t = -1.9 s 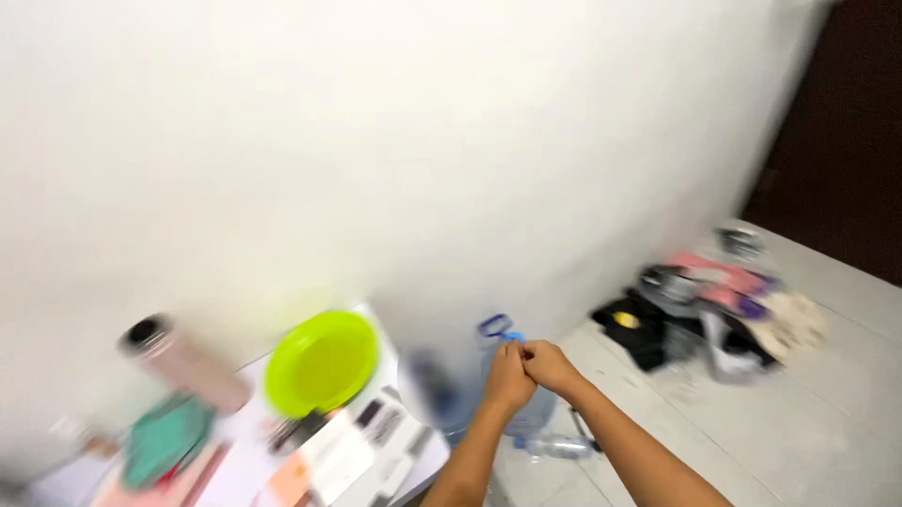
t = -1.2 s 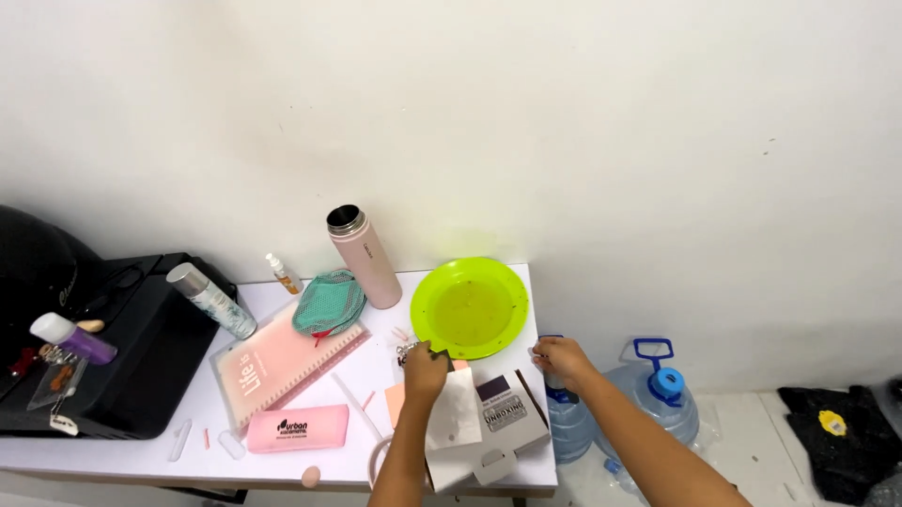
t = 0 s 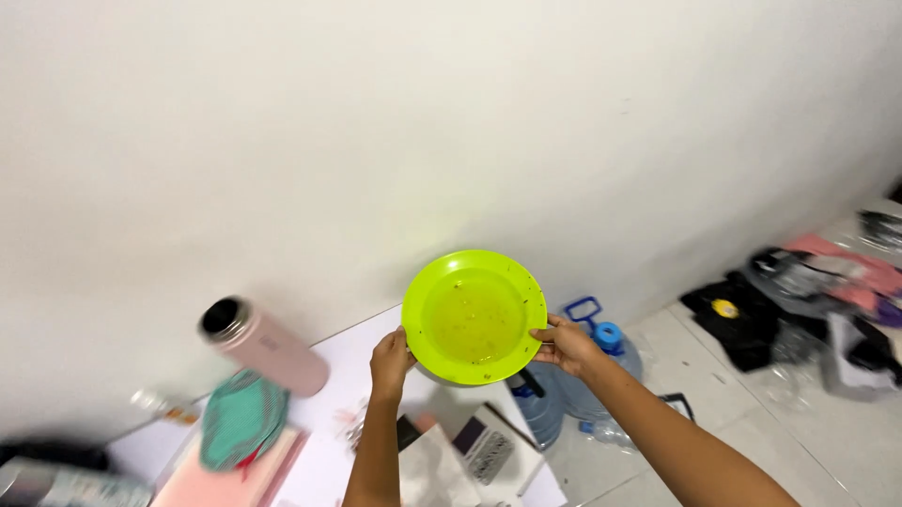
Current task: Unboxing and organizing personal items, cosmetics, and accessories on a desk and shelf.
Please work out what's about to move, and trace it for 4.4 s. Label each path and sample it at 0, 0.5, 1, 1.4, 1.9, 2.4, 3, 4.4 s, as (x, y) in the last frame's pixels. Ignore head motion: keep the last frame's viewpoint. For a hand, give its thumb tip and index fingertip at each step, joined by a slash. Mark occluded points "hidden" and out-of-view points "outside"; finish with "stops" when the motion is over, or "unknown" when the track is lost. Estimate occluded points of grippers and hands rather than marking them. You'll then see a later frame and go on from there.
lime green plastic plate: (474, 317) (696, 336) (882, 442) outside outside outside outside hidden
left hand: (401, 328)/(410, 331) (602, 321)/(604, 324) (778, 424)/(772, 427) (809, 497)/(798, 499) outside outside outside (807, 429)/(796, 377)
right hand: (532, 327)/(526, 315) (757, 382)/(750, 365) outside outside outside outside outside (823, 416)/(814, 401)

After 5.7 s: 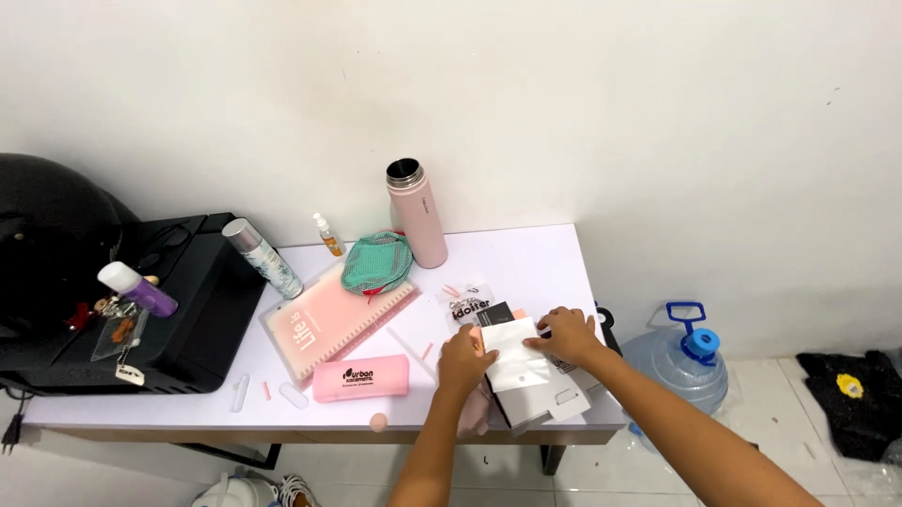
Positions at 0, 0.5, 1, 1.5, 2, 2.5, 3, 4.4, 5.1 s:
small white plastic pouch: (513, 353) (498, 289) (430, 298) (434, 303) (402, 293) (319, 300) (308, 299) (322, 293) (328, 272)
left hand: (498, 355)/(476, 331) (452, 286)/(486, 295) (419, 287)/(419, 293) (425, 282)/(428, 284) (395, 286)/(399, 288) (311, 300)/(312, 294) (304, 304)/(311, 301) (335, 310)/(350, 305) (331, 297)/(359, 297)
right hand: (527, 345)/(540, 326) (527, 294)/(524, 287) (504, 274)/(502, 257) (450, 283)/(448, 273) (411, 283)/(413, 251) (342, 281)/(345, 277) (327, 315)/(325, 295) (338, 327)/(334, 300) (342, 315)/(349, 302)

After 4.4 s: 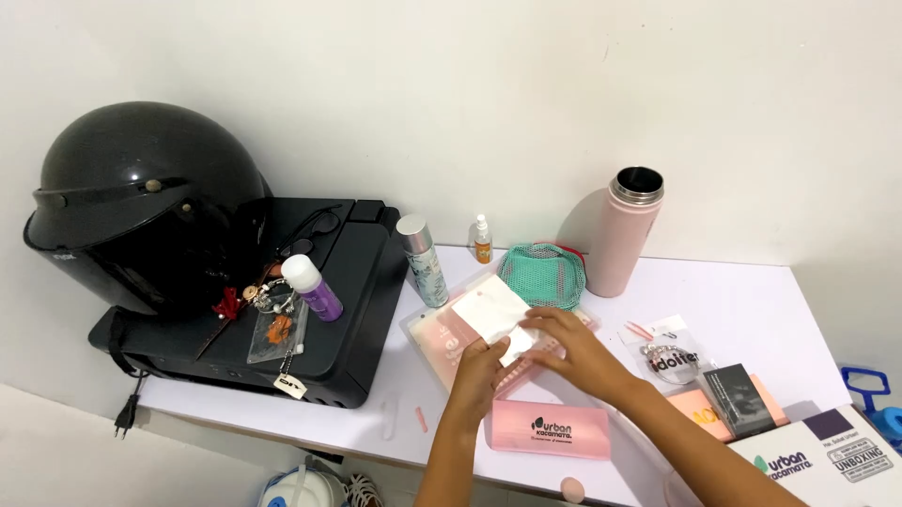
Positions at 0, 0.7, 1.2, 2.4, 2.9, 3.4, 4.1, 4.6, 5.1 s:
small white plastic pouch: (495, 317) (499, 291) (490, 309) (481, 334) (479, 335) (481, 332) (501, 325) (527, 333) (536, 341)
left hand: (503, 338)/(516, 333) (499, 322)/(524, 323) (500, 325)/(534, 314) (512, 345)/(520, 339) (509, 345)/(513, 339) (509, 345)/(519, 346) (509, 347)/(519, 341) (516, 314)/(505, 286) (524, 317)/(528, 307)
right hand: (527, 367)/(520, 331) (522, 349)/(528, 333) (531, 332)/(526, 309) (526, 354)/(524, 324) (531, 347)/(530, 331) (537, 339)/(533, 332) (547, 324)/(540, 320) (553, 324)/(552, 313) (536, 318)/(532, 290)

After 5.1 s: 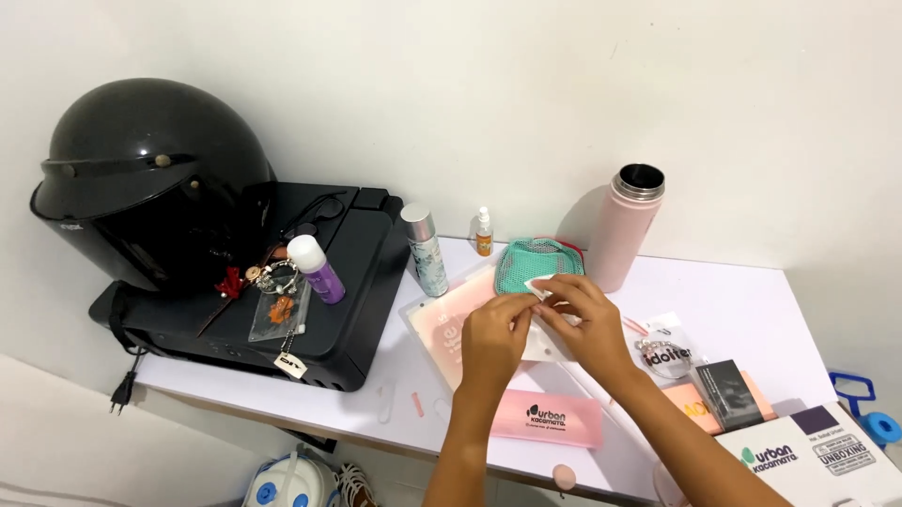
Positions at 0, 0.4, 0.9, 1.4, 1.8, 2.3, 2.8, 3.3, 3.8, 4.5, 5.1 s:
small white plastic pouch: (540, 331) (547, 343) (547, 347) (543, 353) (535, 351) (543, 364) (533, 375) (520, 395) (443, 410) (257, 390) (259, 376)
left hand: (528, 306)/(533, 297) (538, 313)/(535, 305) (543, 314)/(539, 303) (540, 312)/(532, 311) (533, 319)/(522, 319) (535, 337)/(512, 345) (527, 346)/(515, 350) (508, 365)/(498, 373) (428, 382)/(422, 390) (247, 365)/(247, 362) (252, 355)/(254, 356)
right hand: (540, 309)/(538, 281) (551, 312)/(544, 298) (549, 311)/(549, 300) (549, 302)/(551, 293) (535, 318)/(534, 313) (530, 333)/(530, 319) (540, 314)/(536, 315) (518, 356)/(517, 345) (438, 364)/(438, 353) (254, 364)/(267, 337) (257, 350)/(274, 329)

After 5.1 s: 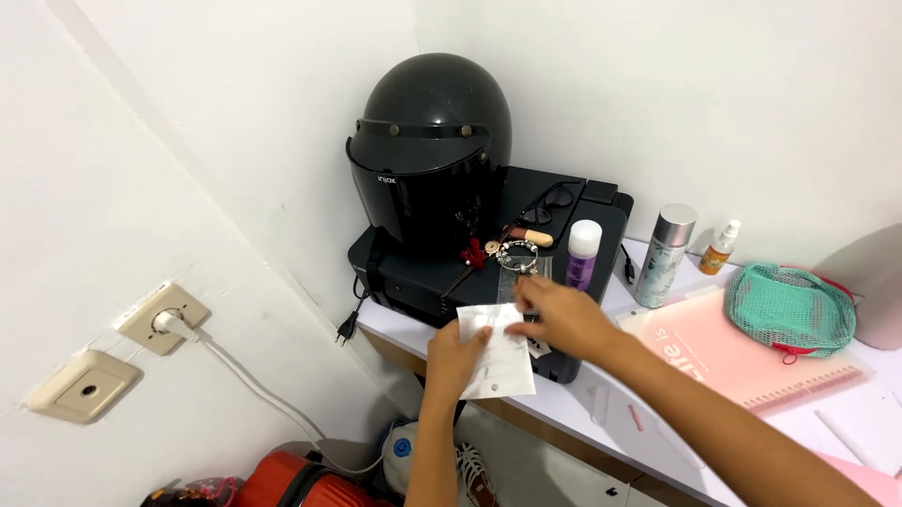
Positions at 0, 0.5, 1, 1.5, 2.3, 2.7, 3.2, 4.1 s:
small white plastic pouch: (498, 351) (486, 367) (451, 318) (470, 297) (429, 295) (439, 304) (454, 299) (496, 277)
silver charm bracelet: (517, 255) (517, 255) (517, 255) (517, 255) (517, 255) (517, 255) (540, 266) (594, 292)
left hand: (488, 328)/(483, 329) (477, 342)/(463, 343) (493, 308)/(462, 304) (510, 309)/(480, 305) (425, 292)/(411, 288) (431, 303)/(413, 293) (443, 305)/(427, 289) (552, 282)/(534, 256)
right hand: (509, 326)/(525, 309) (524, 315)/(516, 307) (500, 324)/(502, 337) (513, 306)/(500, 304) (492, 267)/(485, 275) (527, 272)/(537, 264) (533, 281)/(531, 265) (615, 264)/(584, 280)

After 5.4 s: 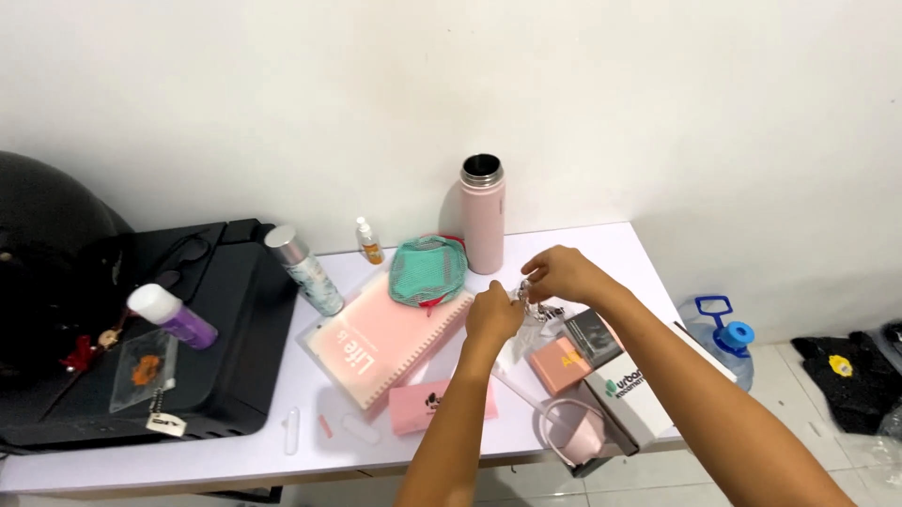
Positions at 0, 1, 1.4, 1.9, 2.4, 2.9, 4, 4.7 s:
small white plastic pouch: (524, 330) (536, 265) (543, 252) (550, 235) (561, 269) (546, 273) (535, 282) (536, 292)
silver charm bracelet: (524, 296) (531, 253) (535, 235) hidden hidden hidden hidden hidden
left hand: (520, 305)/(497, 297) (520, 249)/(518, 254) (525, 238)/(527, 240) (556, 258)/(532, 229) (563, 283)/(562, 260) (529, 239)/(551, 247) (508, 239)/(524, 238) (521, 252)/(530, 260)
right hand: (535, 299)/(529, 274) (556, 248)/(535, 225) (543, 246)/(546, 229) (553, 215)/(560, 208) (555, 234)/(555, 226) (551, 253)/(554, 257) (563, 250)/(549, 247) (555, 256)/(549, 260)

